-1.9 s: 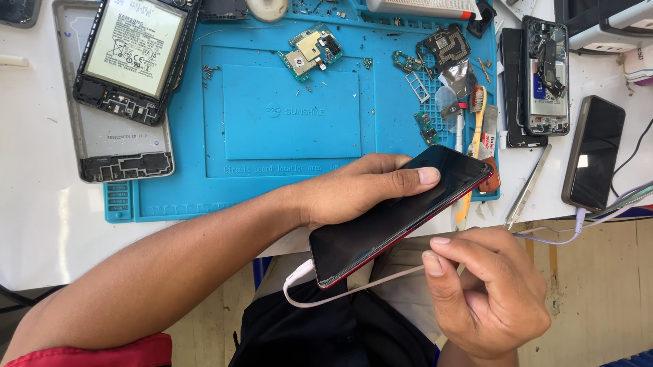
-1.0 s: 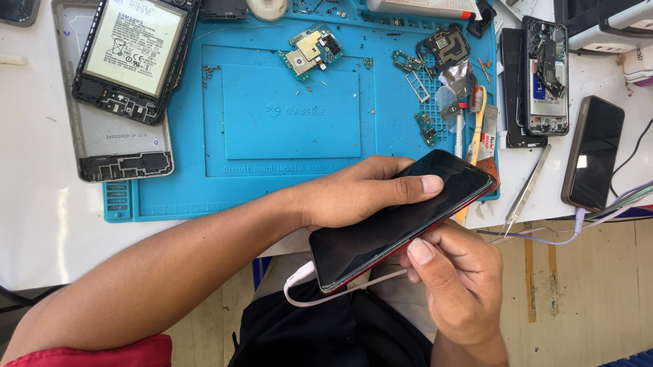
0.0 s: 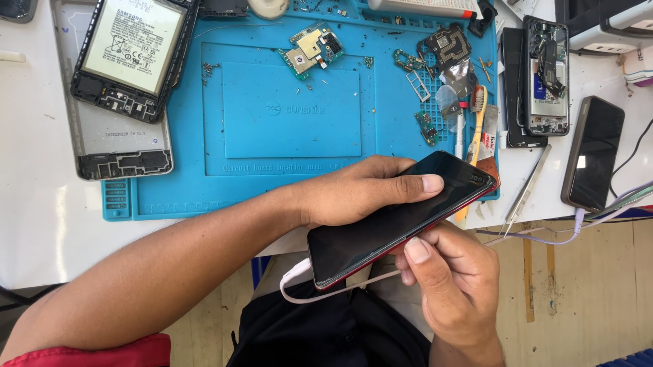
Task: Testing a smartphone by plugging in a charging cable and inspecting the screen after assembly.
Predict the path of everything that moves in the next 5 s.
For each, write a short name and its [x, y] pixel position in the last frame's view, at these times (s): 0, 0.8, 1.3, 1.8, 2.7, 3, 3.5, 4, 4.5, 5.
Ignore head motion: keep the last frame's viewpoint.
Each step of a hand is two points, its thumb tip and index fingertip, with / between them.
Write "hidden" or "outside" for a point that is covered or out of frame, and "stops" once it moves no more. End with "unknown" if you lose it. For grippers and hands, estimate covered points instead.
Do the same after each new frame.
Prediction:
red smartphone: [401, 220] [400, 219] [400, 220] [398, 220] [397, 220] [398, 221] [398, 218] [397, 153] [394, 159] [392, 159]
white charging cable: [296, 271] [295, 270] [295, 270] [294, 271] [295, 270] [295, 271] [301, 273] [359, 240] [363, 249] [361, 250]
left hand: [439, 181]/[425, 209] [439, 179]/[426, 209] [440, 181]/[424, 211] [437, 181]/[422, 210] [438, 181]/[423, 207] [438, 181]/[423, 209] [438, 177]/[422, 203] [378, 105]/[370, 97] [384, 107]/[435, 137] [380, 105]/[437, 133]
right hand: [415, 243]/[408, 267] [413, 241]/[406, 266] [413, 241]/[405, 265] [412, 241]/[403, 264] [413, 241]/[400, 262] [412, 241]/[400, 264] [416, 241]/[404, 262] [401, 213]/[399, 205] [398, 218]/[391, 210] [398, 218]/[391, 207]

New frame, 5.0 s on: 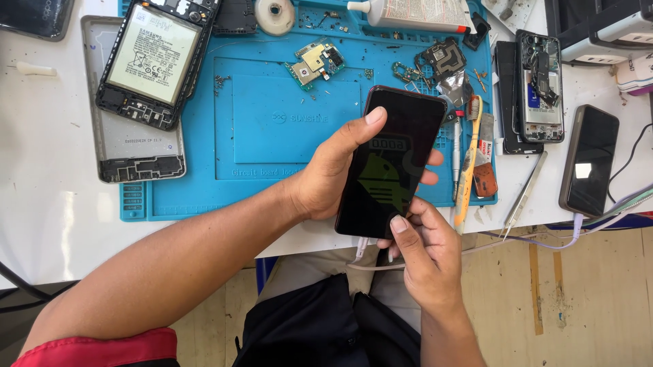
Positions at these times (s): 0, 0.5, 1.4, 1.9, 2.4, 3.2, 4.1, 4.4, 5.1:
red smartphone: [391, 163] [390, 163] [381, 152] [379, 152] [379, 152] [366, 137] [338, 160] stops
white charging cable: [361, 248] [361, 248] [370, 237] [370, 236] [371, 236] [334, 265] [350, 259] [351, 254] [339, 260]
left hand: [377, 112]/[432, 138] [376, 111]/[431, 139] [345, 88]/[421, 106] [346, 91]/[421, 109] [350, 93]/[421, 110] [332, 79]/[403, 95] [368, 117]/[399, 159] [328, 139]/[406, 164] [337, 136]/[392, 170]
right hand: [397, 220]/[390, 209] [397, 221]/[391, 207] [371, 243]/[356, 238] [369, 241]/[369, 270] [371, 242]/[371, 269] [334, 274]/[321, 270] [352, 270]/[355, 232] [353, 265]/[353, 232] [341, 270]/[344, 239]

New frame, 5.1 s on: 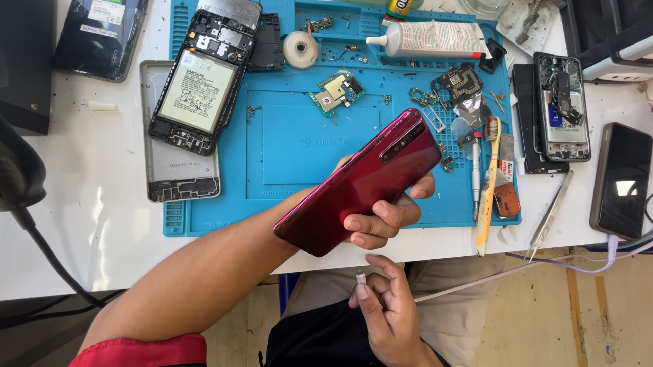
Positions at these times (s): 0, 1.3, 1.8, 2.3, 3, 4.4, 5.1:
red smartphone: [357, 183] [369, 209] [374, 251] [368, 246] [361, 174] [368, 192] [399, 194]
left hand: [359, 163]/[411, 194] [406, 189]/[451, 251] [450, 238]/[420, 285] [436, 248]/[457, 298] [381, 143]/[427, 170] [400, 161]/[441, 205] [401, 129]/[411, 159]
right hand: [363, 289]/[366, 258] [357, 291]/[371, 256] [360, 286]/[350, 265] [358, 288]/[350, 267] [355, 290]/[365, 260] [353, 291]/[363, 261] [368, 295]/[396, 250]

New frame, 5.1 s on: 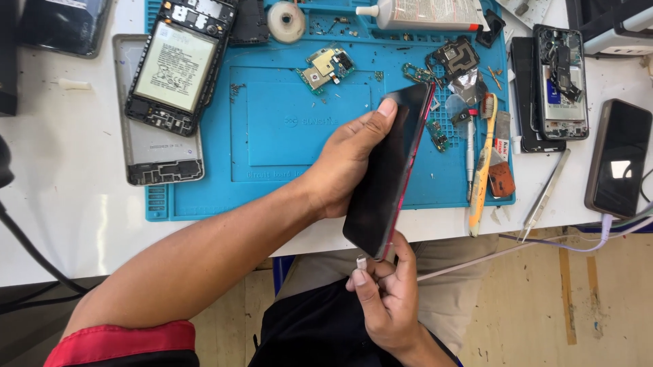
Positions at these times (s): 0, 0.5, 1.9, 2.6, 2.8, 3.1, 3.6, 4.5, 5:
red smartphone: [389, 171] [396, 155] [397, 160] [399, 161] [400, 163] [398, 166] [393, 166] [392, 164] [391, 157]
white charging cable: [361, 264] [405, 243] [380, 256] [381, 254] [378, 256] [376, 260] [387, 253] [384, 250] [387, 242]
left hand: [390, 103]/[401, 135] [379, 103]/[397, 105] [408, 131]/[405, 112] [387, 126]/[406, 130] [386, 112]/[425, 140] [387, 109]/[441, 132] [381, 102]/[431, 135] [374, 101]/[436, 136] [384, 107]/[436, 148]
right hand: [358, 276]/[387, 231] [400, 252]/[440, 208] [377, 266]/[422, 218] [378, 265]/[424, 217] [374, 267]/[423, 218] [375, 270]/[424, 221] [385, 263]/[428, 215] [383, 261]/[424, 213] [385, 249]/[420, 202]

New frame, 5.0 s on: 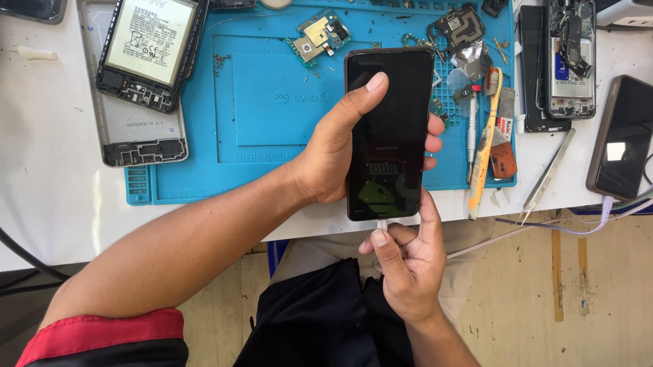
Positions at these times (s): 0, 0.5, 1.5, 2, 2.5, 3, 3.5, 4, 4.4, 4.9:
red smartphone: [388, 135] [390, 137] [395, 146] stops
left hand: [380, 77]/[436, 124] [387, 84]/[437, 131] [400, 97]/[435, 133] [400, 97]/[436, 131] [398, 98]/[436, 132] [400, 102]/[437, 136] [404, 104]/[438, 133] [404, 103]/[441, 130] [401, 104]/[440, 129] [396, 99]/[440, 127]
right hand: [380, 233]/[418, 184] [386, 232]/[418, 182] [374, 235]/[402, 188] [374, 235]/[402, 188] [374, 236]/[400, 190] [372, 238]/[396, 194] [373, 237]/[393, 197] [372, 238]/[387, 206] [372, 238]/[388, 207] [372, 237]/[388, 201]

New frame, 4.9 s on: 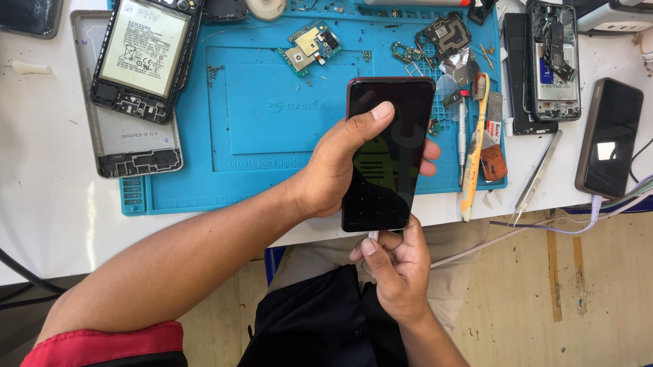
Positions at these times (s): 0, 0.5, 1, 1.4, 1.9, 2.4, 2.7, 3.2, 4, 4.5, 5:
red smartphone: [386, 154] [387, 155] [390, 158] [389, 158] [390, 159] [390, 161] stops
white charging cable: [373, 236] [372, 244] [371, 246] [371, 245] [370, 246] stops
left hand: [386, 106]/[429, 133] [388, 108]/[429, 135] [393, 112]/[429, 141] [395, 113]/[429, 141] [393, 114]/[430, 139] [395, 115]/[431, 147] [396, 118]/[432, 149] [397, 120]/[432, 152] [405, 142]/[434, 150] [401, 146]/[430, 144] [398, 126]/[430, 154]
right hand: [368, 242]/[382, 205] [385, 238]/[371, 216] [394, 235]/[380, 251] [395, 236]/[378, 254] [384, 238]/[375, 251] [389, 237]/[376, 254] [398, 234]/[368, 256] [407, 236]/[364, 261] stops

